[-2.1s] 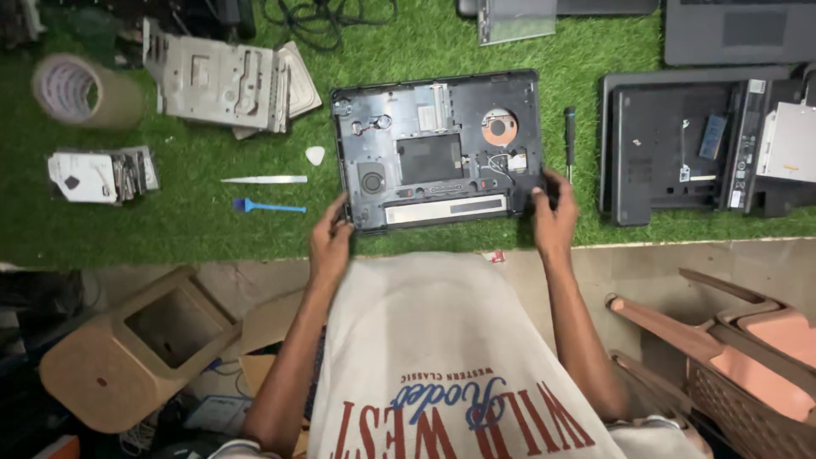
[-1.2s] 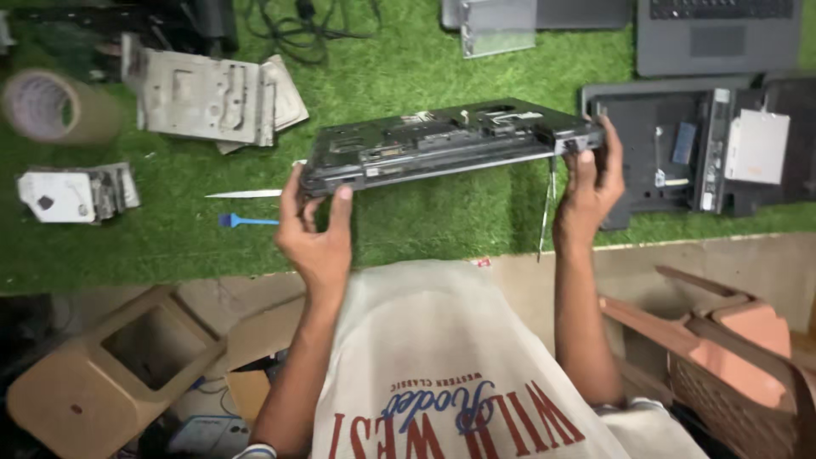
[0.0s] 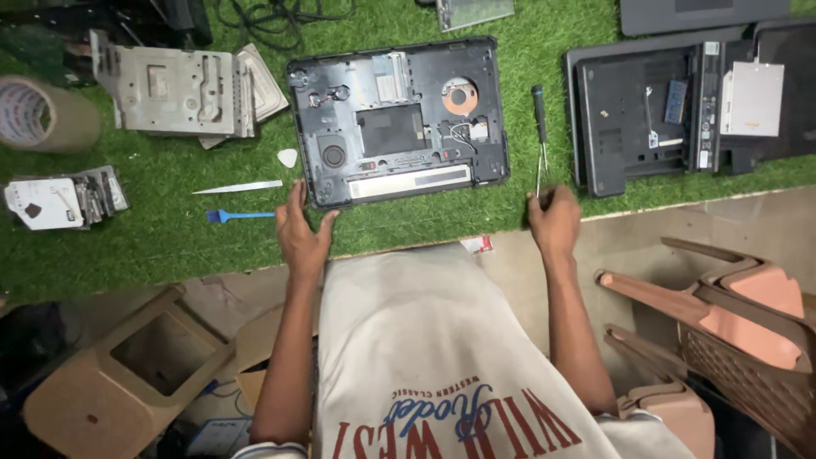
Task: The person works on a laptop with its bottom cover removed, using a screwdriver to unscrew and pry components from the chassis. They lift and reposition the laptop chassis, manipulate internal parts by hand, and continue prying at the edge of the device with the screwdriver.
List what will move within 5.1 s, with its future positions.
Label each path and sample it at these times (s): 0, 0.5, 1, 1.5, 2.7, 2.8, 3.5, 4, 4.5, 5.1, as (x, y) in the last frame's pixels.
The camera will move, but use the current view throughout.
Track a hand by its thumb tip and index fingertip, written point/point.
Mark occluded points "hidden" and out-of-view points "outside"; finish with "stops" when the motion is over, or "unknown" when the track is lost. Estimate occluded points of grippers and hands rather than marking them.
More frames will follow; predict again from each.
thin metal pry tool with dark grip: (538, 182) (545, 189) (541, 168) (517, 168) (530, 188) (528, 180) (517, 211) (487, 224) (477, 221) (533, 199)
left hand: (338, 209)/(295, 175) (339, 209)/(298, 174) (337, 208)/(299, 170) (338, 207)/(299, 168) (330, 203)/(297, 166) stops
right hand: (531, 189)/(545, 190) (538, 191)/(544, 184) (523, 168)/(532, 160) (504, 175)/(506, 168) (514, 185)/(513, 182) (512, 176)/(513, 175) (504, 199)/(503, 197) (482, 212)/(486, 206) (466, 213)/(475, 200) (517, 189)/(511, 182)

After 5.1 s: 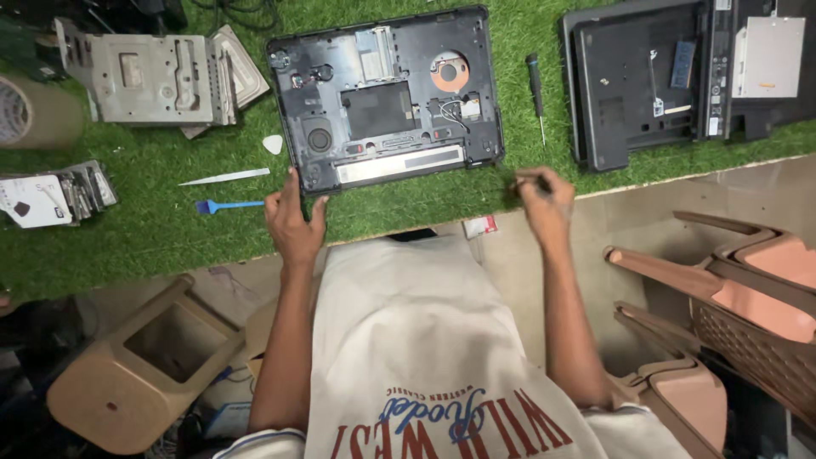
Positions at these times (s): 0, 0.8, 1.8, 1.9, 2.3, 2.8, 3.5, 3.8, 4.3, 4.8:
thin metal pry tool with dark grip: (538, 184) (554, 138) (520, 160) (546, 156) (567, 170) (536, 165) (553, 158) (586, 162) (564, 162) (553, 163)
right hand: (521, 174)/(516, 166) (538, 144)/(536, 143) (514, 156)/(513, 152) (527, 152)/(526, 148) (548, 155)/(542, 152) (525, 161)/(522, 160) (537, 145)/(531, 144) (569, 149)/(563, 148) (546, 153)/(541, 152) (542, 157)/(534, 157)

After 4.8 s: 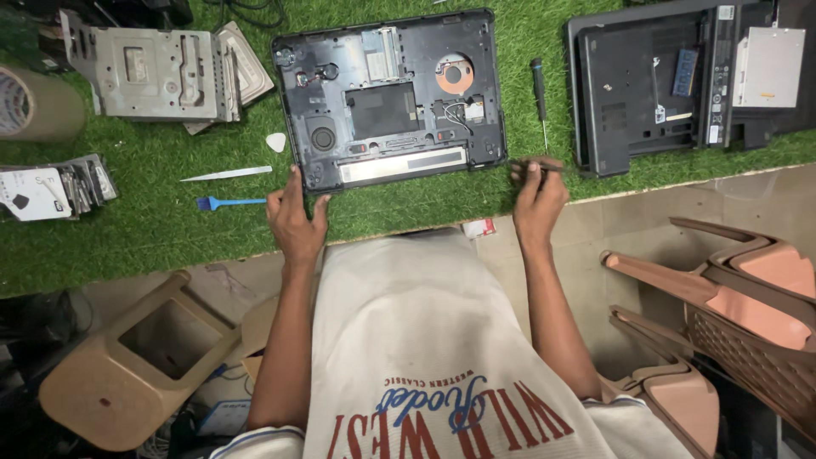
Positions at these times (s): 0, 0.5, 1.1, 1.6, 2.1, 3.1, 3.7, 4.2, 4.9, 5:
thin metal pry tool with dark grip: (546, 166) (543, 166) (536, 166) (560, 163) (539, 169) (556, 174) (533, 134) (522, 154) (491, 191) (484, 206)
right hand: (535, 159)/(527, 159) (532, 160)/(526, 162) (520, 157)/(517, 156) (546, 151)/(540, 149) (530, 161)/(526, 160) (552, 157)/(539, 157) (514, 123)/(508, 124) (506, 143)/(504, 151) (472, 173)/(476, 172) (465, 180)/(470, 182)

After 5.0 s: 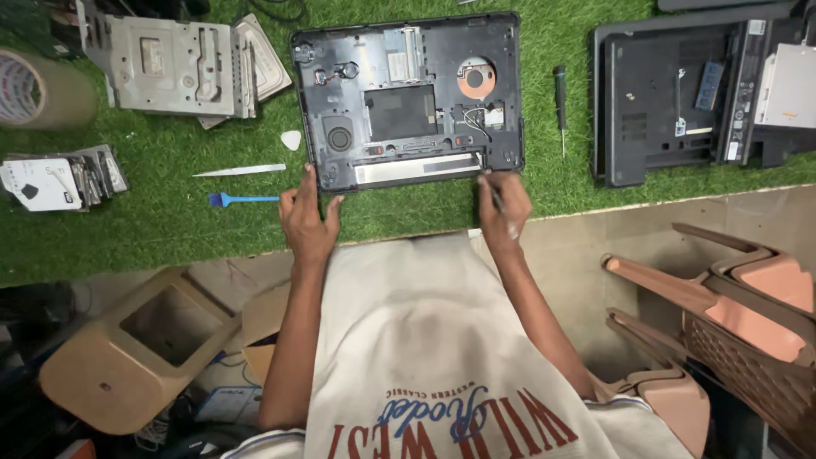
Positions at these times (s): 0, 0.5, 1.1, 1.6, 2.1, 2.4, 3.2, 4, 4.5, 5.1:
thin metal pry tool with dark grip: (498, 201) (490, 201) (503, 127) (511, 140) (492, 181) (473, 198) (489, 180) (486, 176) (485, 174) (483, 165)
right hand: (481, 174)/(486, 176) (477, 186)/(481, 174) (487, 130)/(488, 139) (488, 135)/(492, 138) (482, 174)/(483, 166) (482, 199)/(475, 181) (487, 183)/(488, 170) (487, 180)/(483, 180) (488, 180)/(485, 180) (482, 173)/(483, 168)

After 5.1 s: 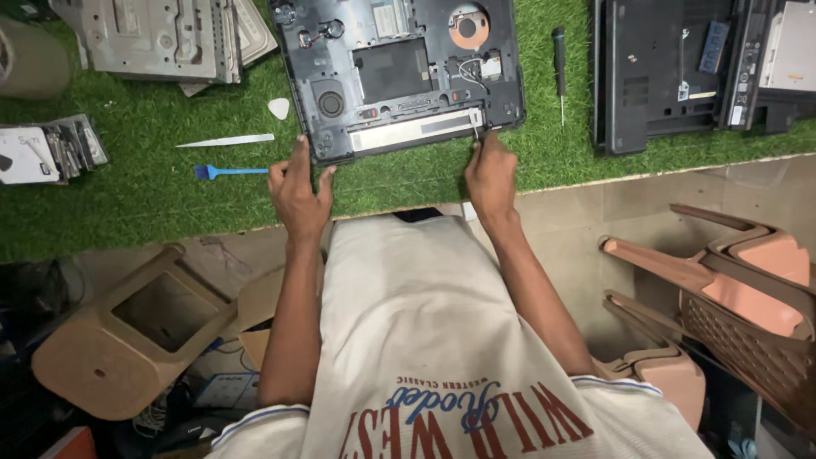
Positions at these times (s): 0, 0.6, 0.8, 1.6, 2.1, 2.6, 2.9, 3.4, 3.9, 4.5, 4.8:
thin metal pry tool with dark grip: (479, 138) (483, 129) (483, 128) (484, 128) (484, 126) (471, 135) (457, 133) (454, 130) stops
right hand: (478, 146)/(479, 141) (486, 139)/(486, 133) (486, 138)/(485, 131) (487, 137)/(487, 131) (491, 141)/(490, 131) (473, 143)/(473, 132) (459, 136)/(456, 118) (458, 142)/(454, 125) (457, 145)/(454, 123) (457, 141)/(452, 123) (461, 147)/(450, 124)

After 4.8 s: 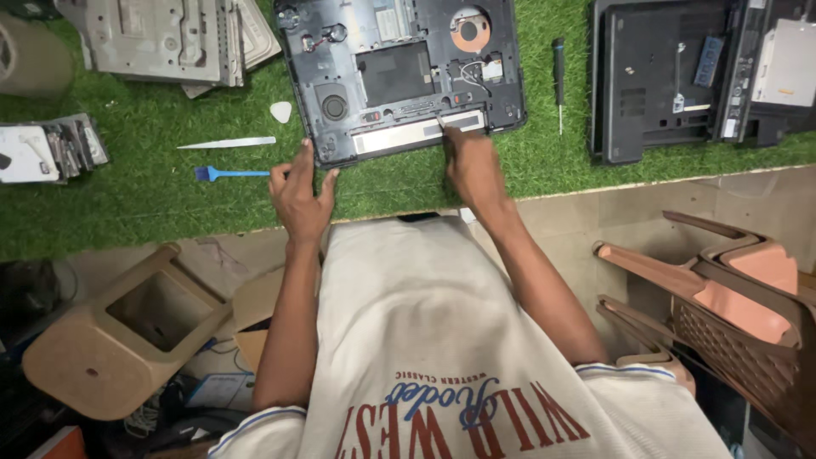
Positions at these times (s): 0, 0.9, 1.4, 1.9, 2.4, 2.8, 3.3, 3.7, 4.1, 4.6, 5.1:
black laptop with bottom cover removed: (402, 68) (402, 68) (402, 68) (402, 68) (402, 68) (402, 68) (402, 68) (402, 68) (415, 65) (437, 71) (435, 72)
thin metal pry tool with dark grip: (446, 135) (443, 126) (444, 124) (447, 120) (449, 124) (451, 127) (468, 164) (476, 162) (489, 165) (471, 163) (472, 156)
left hand: (338, 165)/(309, 127) (341, 161)/(310, 123) (342, 161)/(311, 122) (342, 162)/(311, 124) (346, 163)/(317, 126) (344, 163)/(314, 126) (344, 164)/(314, 127) (344, 162)/(308, 126) (357, 163)/(318, 130) (371, 178)/(358, 161) (372, 172)/(355, 160)
right hand: (458, 154)/(447, 131) (451, 146)/(443, 117) (446, 138)/(437, 102) (456, 144)/(448, 117) (463, 126)/(458, 108) (453, 133)/(458, 130) (464, 167)/(463, 153) (475, 172)/(478, 163) (489, 169)/(490, 161) (481, 174)/(480, 161) (479, 170)/(479, 155)

